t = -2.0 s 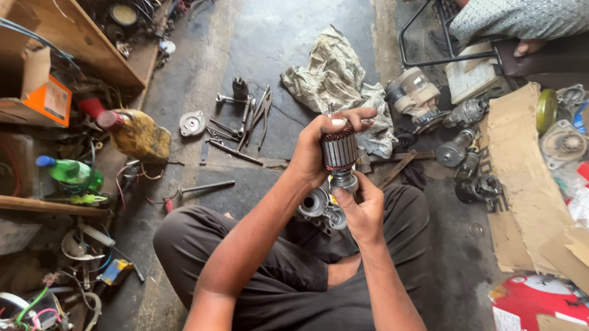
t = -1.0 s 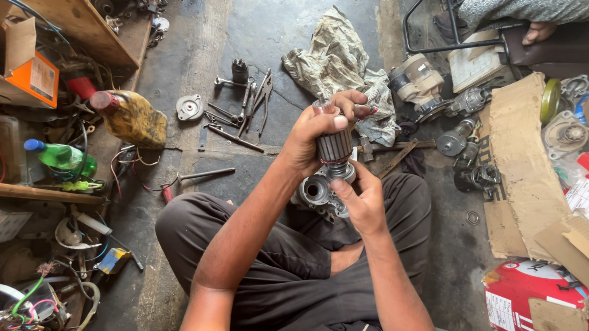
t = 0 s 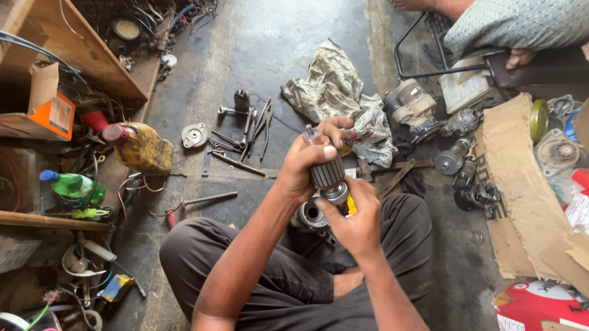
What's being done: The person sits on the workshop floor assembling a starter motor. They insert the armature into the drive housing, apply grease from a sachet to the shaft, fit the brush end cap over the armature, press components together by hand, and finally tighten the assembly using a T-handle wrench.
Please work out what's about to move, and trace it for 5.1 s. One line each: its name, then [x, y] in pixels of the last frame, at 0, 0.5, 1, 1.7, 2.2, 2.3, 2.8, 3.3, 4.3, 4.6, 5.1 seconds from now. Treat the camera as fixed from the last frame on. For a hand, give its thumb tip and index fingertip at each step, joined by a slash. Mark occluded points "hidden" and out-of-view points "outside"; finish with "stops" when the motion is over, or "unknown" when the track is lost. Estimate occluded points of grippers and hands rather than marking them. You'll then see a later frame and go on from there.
starter armature with pinion drive: [326, 171] [322, 170] [318, 169] [314, 167] [308, 167] [310, 168] [311, 167] [309, 167] [310, 167] [307, 167] [311, 170]
left hand: [327, 152]/[336, 146] [324, 152]/[330, 143] [320, 151]/[327, 142] [310, 146]/[319, 140] [304, 146]/[314, 141] [306, 148]/[316, 143] [308, 150]/[318, 143] [305, 150]/[316, 146] [306, 148]/[316, 142] [303, 146]/[313, 141] [309, 153]/[317, 145]
right hand: [319, 201]/[338, 180] [313, 196]/[334, 176] [313, 198]/[327, 178] [311, 196]/[333, 173] [313, 200]/[312, 182] [312, 201]/[314, 181] [310, 192]/[330, 171] [309, 198]/[321, 176] [309, 196]/[331, 172] [310, 203]/[311, 181] [309, 197]/[331, 173]

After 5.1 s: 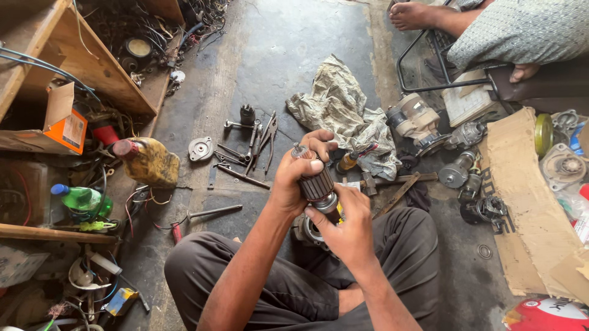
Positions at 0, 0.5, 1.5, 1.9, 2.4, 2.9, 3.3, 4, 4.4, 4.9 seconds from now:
starter armature with pinion drive: [316, 184] [308, 186] [306, 185] [308, 187] [302, 185] [280, 177] [282, 186] [298, 187] [308, 185] [308, 182]
small amber oil bottle: [348, 161] [348, 161] [348, 161] [348, 161] [348, 161] [348, 161] [349, 164] [334, 159] [316, 189] [320, 187]
left hand: [313, 167]/[322, 159] [305, 168]/[314, 163] [300, 169]/[310, 162] [304, 170]/[313, 163] [295, 164]/[307, 158] [256, 149]/[267, 152] [257, 161]/[268, 166] [279, 158]/[285, 164] [290, 153]/[295, 160] [291, 152]/[299, 158]
right hand: [313, 210]/[335, 186] [310, 220]/[306, 203] [308, 213]/[326, 190] [311, 218]/[316, 195] [310, 220]/[305, 203] [381, 184]/[376, 182] [344, 176]/[364, 161] [356, 163]/[351, 146] [354, 178]/[336, 166] [359, 175]/[341, 163]

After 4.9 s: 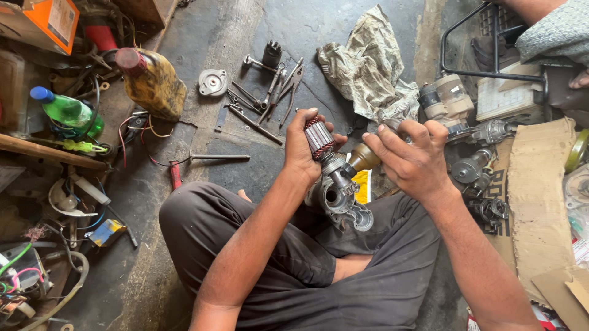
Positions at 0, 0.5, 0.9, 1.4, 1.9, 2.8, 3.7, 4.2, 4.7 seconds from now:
starter armature with pinion drive: [323, 146] [317, 142] [306, 138] [305, 136] [306, 135] [306, 135] [218, 127] [157, 124] [300, 155]
small amber oil bottle: [361, 159] [353, 132] [338, 114] stops
stained pale cloth rag: [370, 70] [370, 70] [370, 70] [370, 70] [370, 70] [370, 70] [369, 78] [380, 95] [380, 95]
left hand: [313, 109]/[319, 118] [302, 105]/[310, 113] [288, 103]/[298, 110] [288, 103]/[296, 109] [291, 103]/[300, 109] [290, 103]/[298, 110] [179, 91]/[196, 94] [105, 89]/[130, 87] [308, 127]/[298, 118]
right hand: [382, 151]/[368, 134] [340, 143]/[347, 129] [340, 132]/[357, 114] [326, 171]/[337, 158] [336, 167]/[342, 157] [329, 172]/[341, 159] [381, 127]/[390, 126] [395, 147]/[397, 126] [421, 175]/[430, 168]

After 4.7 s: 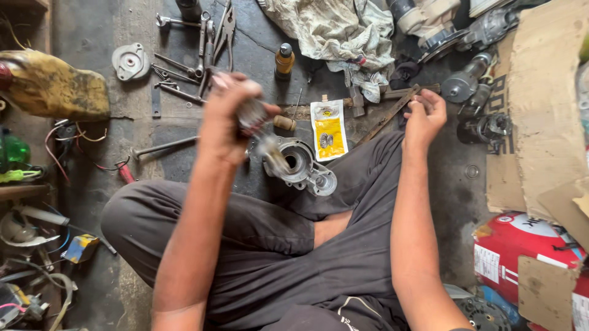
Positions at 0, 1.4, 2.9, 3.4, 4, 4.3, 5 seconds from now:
starter armature with pinion drive: [254, 121] [302, 148] [311, 145] [313, 140] [316, 138] [315, 138] [264, 109]
small amber oil bottle: [284, 62] [284, 62] [346, 52] [339, 174] [340, 169] [362, 122] [338, 74]
left hand: [251, 88]/[241, 78] [321, 138]/[286, 119] [324, 140]/[318, 122] [327, 131]/[308, 117] [330, 130]/[313, 117] [331, 137]/[318, 122] [265, 90]/[267, 95]
right hand: [414, 101]/[423, 90] [338, 201]/[341, 193] [331, 60]/[343, 46] [362, 170]/[348, 151] [362, 163]/[350, 152] [355, 134]/[366, 118] [357, 107]/[361, 99]

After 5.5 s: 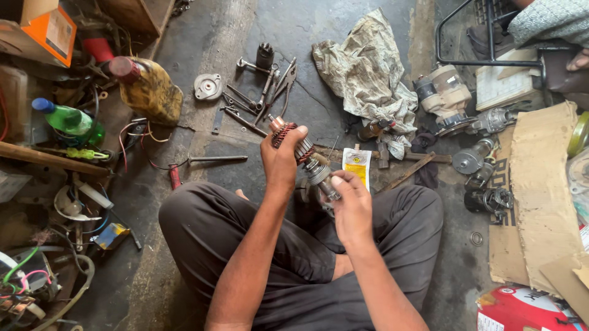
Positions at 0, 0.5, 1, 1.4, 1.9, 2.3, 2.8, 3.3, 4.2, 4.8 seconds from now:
starter armature with pinion drive: [299, 149] [303, 151] [307, 156] [331, 186] [324, 191] [324, 193] [328, 188] [333, 186] [346, 181] [330, 180]
black forked shift lever: hidden hidden hidden hidden [347, 122] [347, 122] [345, 123] [356, 139] [370, 215] [400, 200]
left hand: [299, 130]/[298, 135] [301, 129]/[300, 134] [305, 135]/[305, 140] [342, 167]/[334, 163] [333, 180]/[320, 179] [335, 186]/[320, 176] [343, 183]/[319, 179] [348, 179]/[327, 166] [358, 180]/[344, 160] [345, 166]/[334, 158]
right hand: [333, 181]/[332, 173] [339, 186]/[336, 178] [336, 197]/[340, 187] [401, 160]/[406, 155] [381, 121]/[383, 117] [395, 124]/[407, 118] [333, 138]/[335, 129] [349, 144]/[355, 131] [389, 223]/[385, 215] [406, 206]/[407, 198]

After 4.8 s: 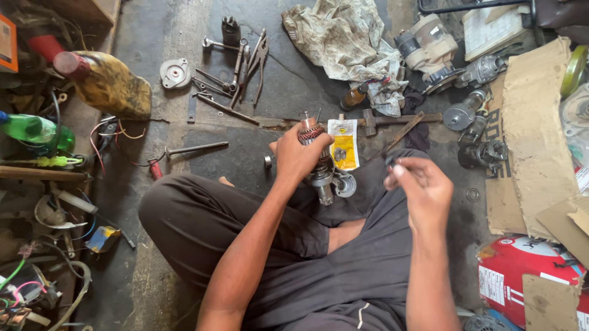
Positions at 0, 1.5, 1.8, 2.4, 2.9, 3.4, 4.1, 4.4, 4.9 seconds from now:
starter armature with pinion drive: [316, 154] [321, 125] stops
yellow and white grease sachet: [343, 144] [384, 146] [378, 152] [373, 151] [374, 149] [371, 147] [372, 143] [375, 145] [371, 140]
black forked shift lever: [391, 165] [416, 154] [463, 148] [438, 154] [426, 144] [421, 142] [432, 146] [418, 147] [464, 145]
left hand: [331, 138]/[320, 131] [371, 156]/[369, 107] [394, 144]/[394, 128] [349, 163]/[379, 126] [362, 155]/[377, 120] [356, 152]/[373, 116] [351, 151]/[375, 117] [357, 154]/[373, 116] [358, 146]/[371, 109]
right hand: [398, 171]/[399, 163] [426, 159]/[428, 145] [466, 157]/[467, 144] [485, 165]/[490, 153] [467, 152]/[479, 141] [454, 152]/[462, 143] [484, 155]/[470, 153] [463, 151]/[457, 152] [524, 160]/[504, 159]

